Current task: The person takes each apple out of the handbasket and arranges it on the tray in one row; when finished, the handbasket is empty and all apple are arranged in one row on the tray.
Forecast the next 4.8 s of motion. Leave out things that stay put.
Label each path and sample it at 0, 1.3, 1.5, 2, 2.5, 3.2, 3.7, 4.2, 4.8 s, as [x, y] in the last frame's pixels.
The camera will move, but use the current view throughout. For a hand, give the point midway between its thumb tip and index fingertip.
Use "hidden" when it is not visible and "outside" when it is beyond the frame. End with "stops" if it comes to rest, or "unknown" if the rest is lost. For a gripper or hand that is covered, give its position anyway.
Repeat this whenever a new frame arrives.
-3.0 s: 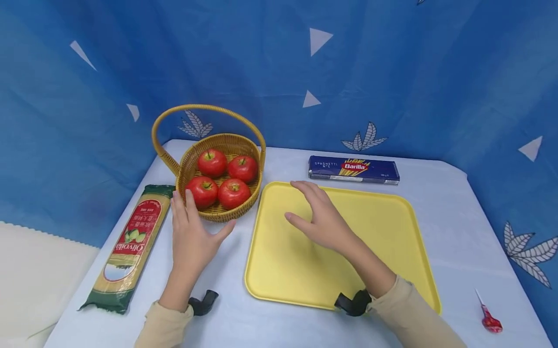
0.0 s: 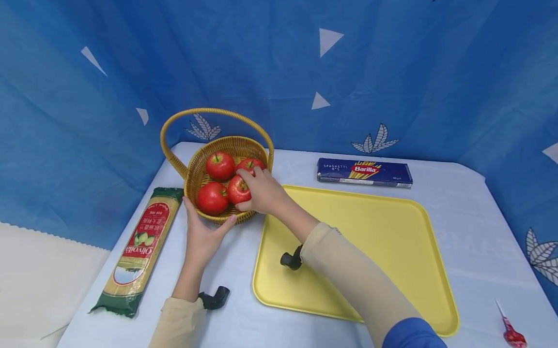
red apple: [241, 189] [273, 195] [296, 197] [343, 202] [381, 210] [403, 217] [407, 223] stops
right hand: [234, 190] [265, 196] [288, 199] [336, 202] [377, 208] [398, 216] [403, 221] [403, 220] [406, 213]

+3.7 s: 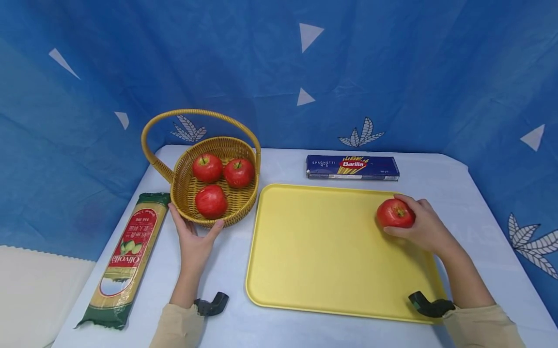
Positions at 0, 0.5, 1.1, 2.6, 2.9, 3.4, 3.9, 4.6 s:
red apple: [211, 202] [211, 202] [211, 202] [211, 202] [211, 202] [208, 203] [213, 197] [245, 201]
right hand: [391, 214] [391, 213] [394, 206] [211, 191] [207, 194] [204, 201] [207, 195] [241, 203]

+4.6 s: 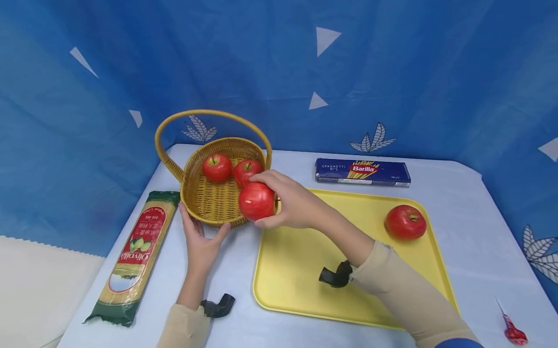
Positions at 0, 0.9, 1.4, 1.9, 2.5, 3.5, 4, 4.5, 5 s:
red apple: [257, 201] [360, 210] [367, 215] [365, 212] stops
red apple: [248, 172] [248, 172] [248, 172] [248, 172] [248, 172] [239, 173] [238, 175] [235, 182] [234, 183]
right hand: [251, 203] [356, 212] [361, 217] [358, 210] [300, 194] [230, 170] [240, 175] [233, 181] [229, 183]

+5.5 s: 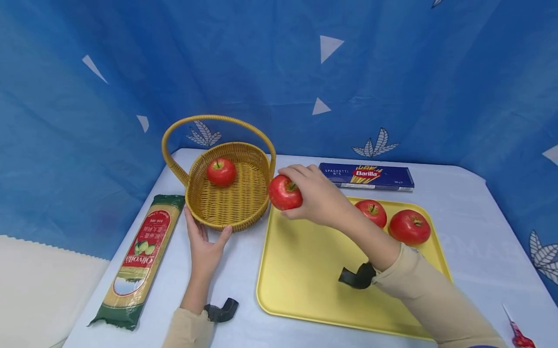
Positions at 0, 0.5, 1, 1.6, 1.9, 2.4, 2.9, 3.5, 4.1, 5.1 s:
red apple: [285, 192] [328, 202] [330, 212] stops
right hand: [279, 195] [322, 203] [326, 213] [317, 205] [283, 194] [232, 186] [223, 174] [222, 172] [221, 175] [216, 182]

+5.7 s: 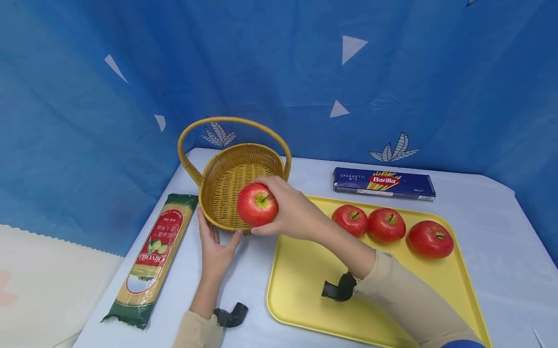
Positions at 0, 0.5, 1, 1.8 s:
red apple: [257, 204] [307, 208] [305, 214] hidden
right hand: [251, 206] [301, 209] [301, 216] unknown

